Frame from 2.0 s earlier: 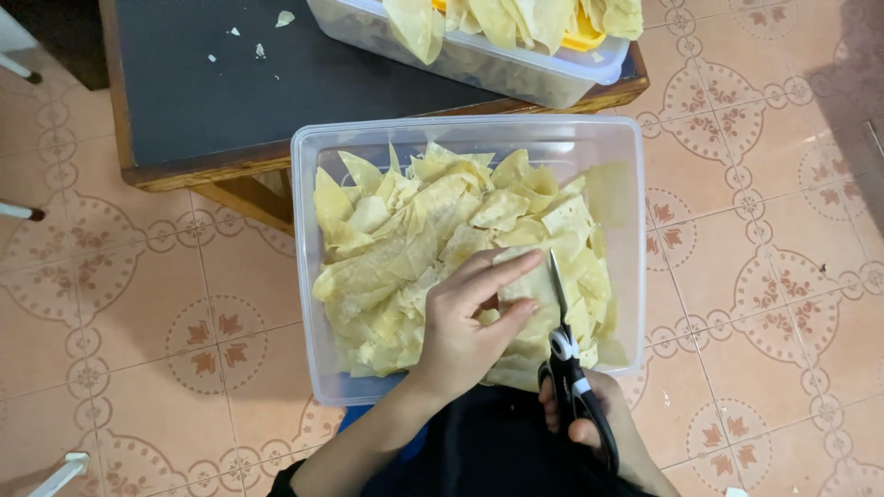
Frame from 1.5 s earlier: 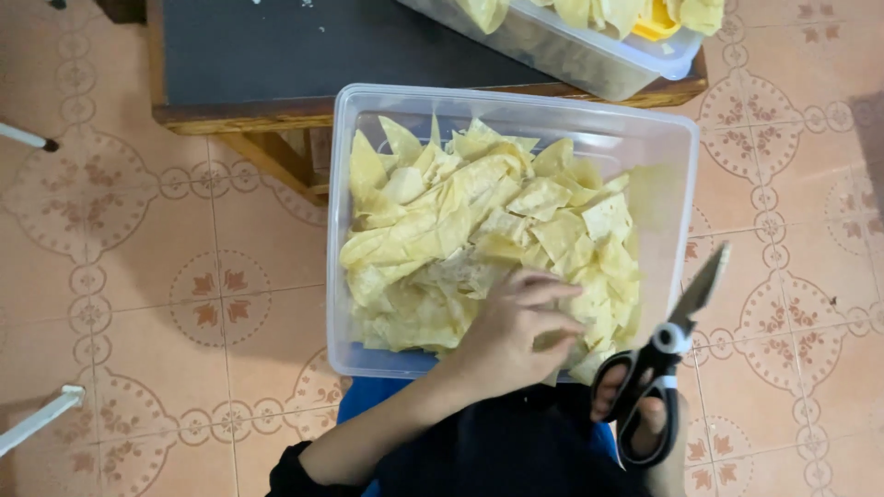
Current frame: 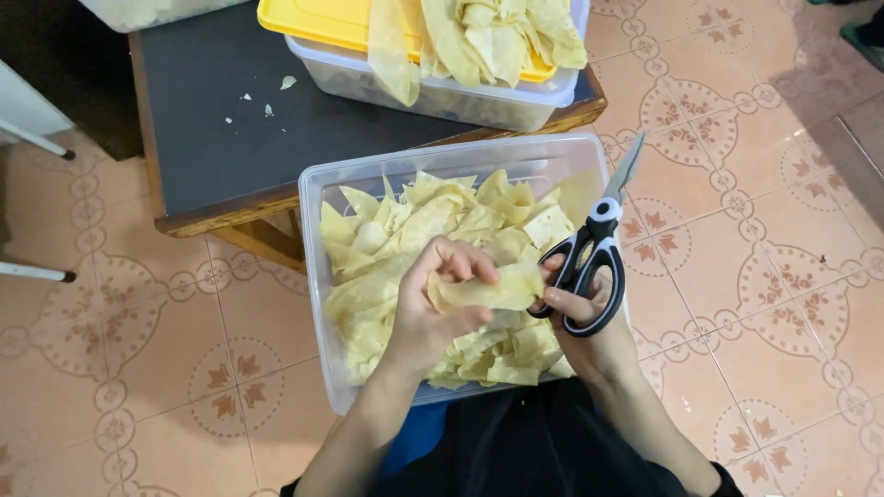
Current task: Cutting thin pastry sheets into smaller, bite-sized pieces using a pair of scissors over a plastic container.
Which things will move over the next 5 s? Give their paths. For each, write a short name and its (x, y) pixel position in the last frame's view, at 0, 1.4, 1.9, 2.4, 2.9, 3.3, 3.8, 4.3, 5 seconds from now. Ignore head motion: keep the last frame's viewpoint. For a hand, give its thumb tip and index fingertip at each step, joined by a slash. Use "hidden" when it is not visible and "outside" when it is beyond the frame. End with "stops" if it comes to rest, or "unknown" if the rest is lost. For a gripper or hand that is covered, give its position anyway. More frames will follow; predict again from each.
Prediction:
black and white kitchen scissors: (602, 221) (652, 318) (609, 309) (611, 302) (594, 311) (583, 314) (524, 338) (585, 366) (644, 312)
thin pointed pastry piece: hidden hidden hidden hidden hidden hidden (494, 275) (545, 279) hidden
long folded pastry strip: hidden (427, 230) (409, 231) (415, 224) (383, 204) (378, 207) (368, 231) (368, 231) (377, 214)
left hand: (495, 314)/(460, 278) (426, 285)/(401, 260) (372, 272)/(374, 275) (386, 255)/(385, 265) (400, 258)/(380, 231) (394, 263)/(380, 268) (478, 293)/(474, 275) (540, 307)/(534, 287) (388, 259)/(352, 237)
right hand: (541, 292)/(549, 265) (638, 365)/(605, 366) (603, 358)/(578, 355) (602, 349)/(579, 350) (582, 352)/(564, 359) (576, 361)/(558, 363) (549, 392)/(501, 372) (576, 406)/(588, 429) (628, 353)/(605, 358)

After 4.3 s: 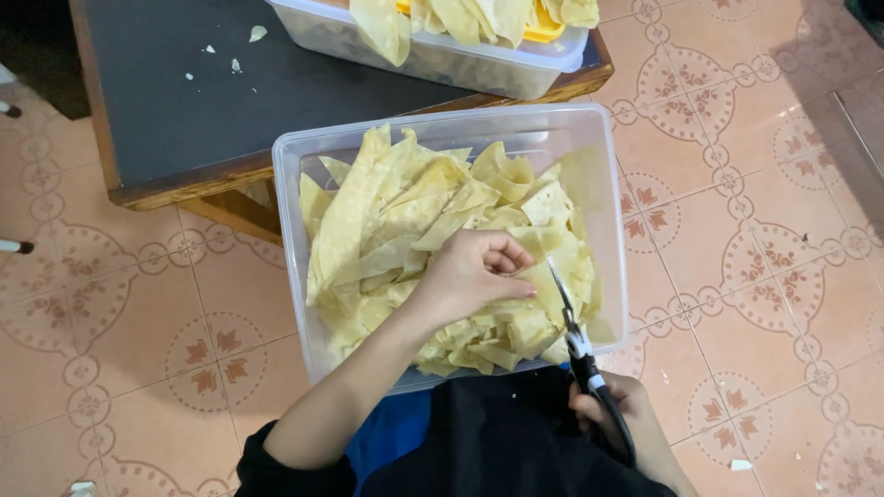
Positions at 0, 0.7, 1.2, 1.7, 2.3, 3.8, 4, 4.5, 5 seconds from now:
black and white kitchen scissors: (580, 351) (643, 296) (575, 310) (601, 272) (640, 218) (572, 323) (571, 343) (546, 331) (660, 286)
long folded pastry strip: (354, 204) (360, 187) (359, 196) (484, 253) (445, 262) (364, 192) (364, 192) (364, 192) (372, 206)
translucent pastry strip: hidden hidden hidden hidden (554, 298) (497, 253) (467, 197) (502, 280) hidden
left hand: (538, 293)/(532, 271) (373, 237)/(333, 212) (351, 209)/(366, 217) (451, 279)/(462, 239) (456, 276)/(434, 237) (454, 248)/(464, 243) (462, 183)/(470, 185) (512, 267)/(513, 252) (399, 250)/(349, 234)
right hand: (570, 393)/(580, 414) (625, 339)/(599, 341) (568, 363)/(557, 357) (556, 341)/(534, 319) (545, 261)/(557, 243) (563, 375)/(541, 376) (592, 405)/(543, 373) (549, 386)/(525, 387) (645, 328)/(600, 328)

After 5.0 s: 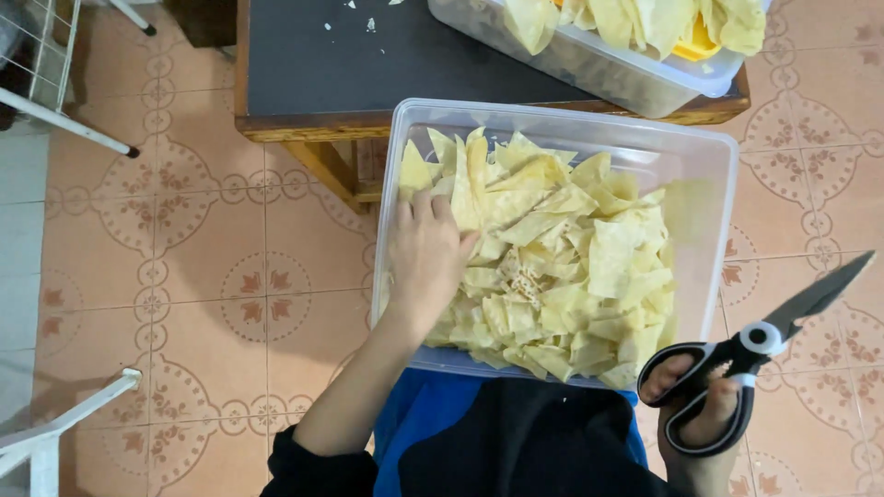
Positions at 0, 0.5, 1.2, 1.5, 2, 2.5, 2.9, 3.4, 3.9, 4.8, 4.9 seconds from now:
black and white kitchen scissors: (756, 342) (582, 355) (641, 373) (633, 379) (625, 360) (613, 381) (749, 342) (727, 317) (766, 326) (665, 286) (659, 280)
long folded pastry strip: (468, 186) (558, 217) (640, 300) (587, 279) (609, 288) (589, 304) (632, 339) (600, 327) (606, 323) hidden hidden
left hand: (483, 235)/(440, 207) (521, 246)/(515, 245) (608, 299)/(613, 293) (563, 280)/(581, 259) (600, 291)/(611, 268) (589, 301)/(590, 290) (631, 348)/(631, 311) (585, 333)/(580, 320) (549, 310)/(555, 293) (555, 304)/(557, 276) (559, 305)/(558, 279)
right hand: (730, 381)/(670, 368) (612, 424)/(547, 382) (630, 425)/(607, 411) (610, 417)/(611, 436) (637, 420)/(589, 398) (598, 421)/(608, 437) (626, 348)/(639, 332) (612, 335)/(627, 337) (654, 352)/(666, 336) (580, 322)/(605, 307) (578, 317)/(603, 300)

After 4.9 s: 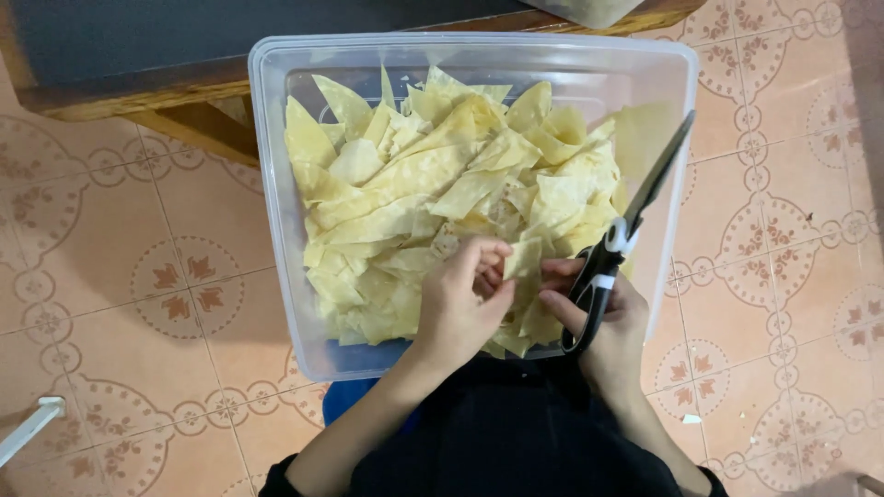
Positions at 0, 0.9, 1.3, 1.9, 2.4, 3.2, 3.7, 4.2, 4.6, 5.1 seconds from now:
black and white kitchen scissors: (617, 240) (675, 250) (637, 273) (668, 247) (678, 268) (750, 260) (750, 260) (713, 269) (671, 281) (654, 288)
small folded pastry piece: (522, 265) (541, 304) (538, 315) (549, 262) (563, 307) hidden hidden hidden hidden hidden
wide thin pastry sheet: hidden hidden hidden hidden hidden hidden (441, 151) (419, 139) (424, 138) (421, 130)
left hand: (510, 281)/(505, 253) (490, 298)/(507, 280) (541, 325)/(526, 334) (524, 258)/(525, 273) (550, 312)/(536, 310) (587, 219)/(609, 225) (431, 222)/(397, 150) (397, 186)/(371, 193) (411, 220)/(388, 165) (383, 176)/(377, 181)
right hand: (532, 293)/(557, 269) (562, 312)/(592, 287) (547, 326)/(562, 317) (572, 302)/(579, 268) (562, 317)/(583, 311) (631, 289)/(639, 269) (635, 288)/(641, 273) (610, 298)/(615, 284) (584, 309)/(594, 297) (576, 319)/(582, 306)

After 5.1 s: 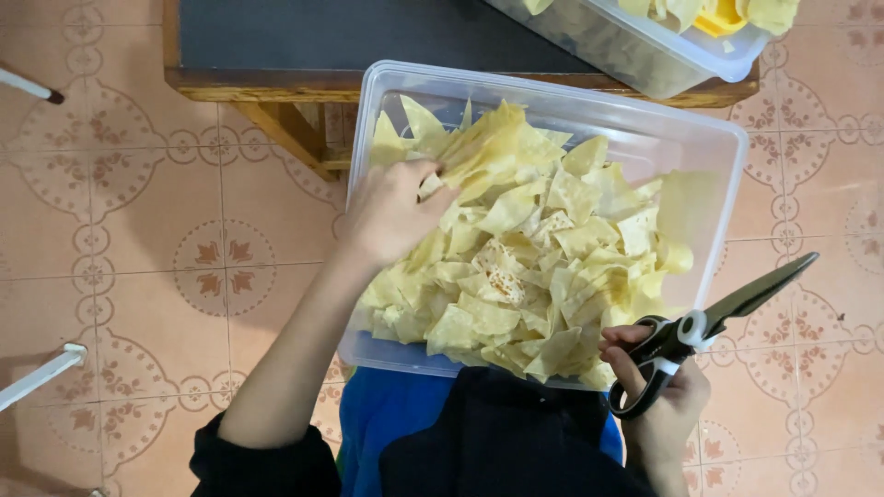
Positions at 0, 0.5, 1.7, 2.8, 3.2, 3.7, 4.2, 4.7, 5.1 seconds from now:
black and white kitchen scissors: (689, 331) (652, 326) (742, 346) (725, 329) (618, 362) (611, 364) (613, 378) (621, 357) (612, 385)
wide thin pastry sheet: (495, 152) (508, 132) (585, 310) (557, 243) (599, 297) (584, 326) (612, 286) (596, 304) (608, 299)
left hand: (454, 186)/(444, 190) (442, 159)/(421, 194) (591, 283)/(610, 260) (552, 255)/(568, 218) (577, 303)/(579, 297) (579, 322)/(560, 323) (599, 307)/(643, 226) (623, 294)/(602, 288) (558, 329)/(662, 265)
right hand: (608, 349)/(615, 338) (588, 350)/(594, 336) (601, 342)/(624, 335) (681, 392)/(632, 354) (647, 456)/(575, 340) (616, 444)/(559, 393) (631, 468)/(566, 369) (601, 411)/(581, 405) (632, 456)/(573, 387)

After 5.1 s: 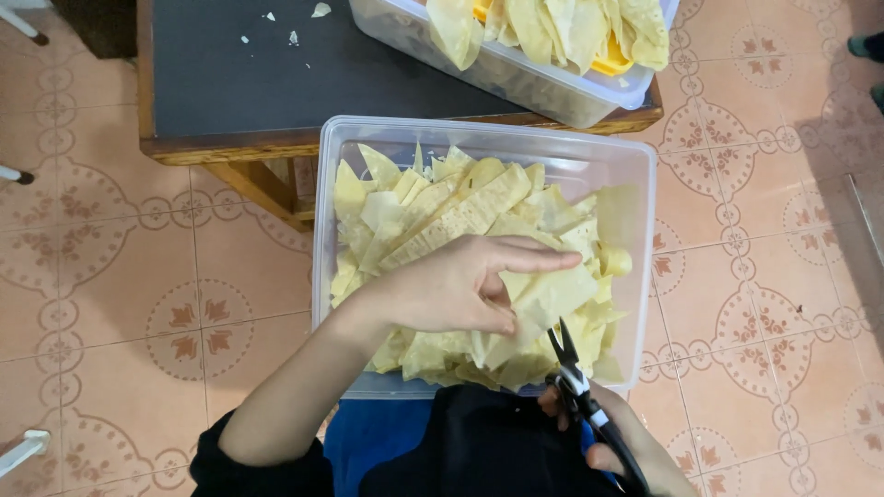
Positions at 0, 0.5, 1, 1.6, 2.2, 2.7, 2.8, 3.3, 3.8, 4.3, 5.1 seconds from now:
black and white kitchen scissors: (575, 382) (690, 376) (666, 345) (626, 345) (598, 343) (552, 366) (554, 360) (567, 368) (577, 382) (585, 395) (567, 372)
large folded yellow pastry sheet: (459, 215) (459, 215) (464, 218) (458, 220) (434, 217) (503, 281) (508, 298) (549, 323) (561, 359) (564, 305) (525, 347)
left hand: (510, 329)/(584, 259) (554, 353)/(598, 340) (441, 271)/(425, 245) (410, 279)/(428, 252) (412, 230)/(411, 235) (460, 286)/(464, 279) (471, 291)/(475, 287) (523, 300)/(534, 269) (552, 325)/(507, 328) (525, 301)/(538, 235) (534, 312)/(542, 301)
right hand: (596, 443)/(544, 393) (658, 420)/(642, 392) (633, 383)/(601, 380) (598, 388)/(579, 379) (578, 387)/(562, 386) (579, 437)/(530, 370) (584, 434)/(523, 384) (571, 431)/(546, 406) (564, 431)/(550, 415) (601, 470)/(548, 405) (574, 442)/(537, 407)

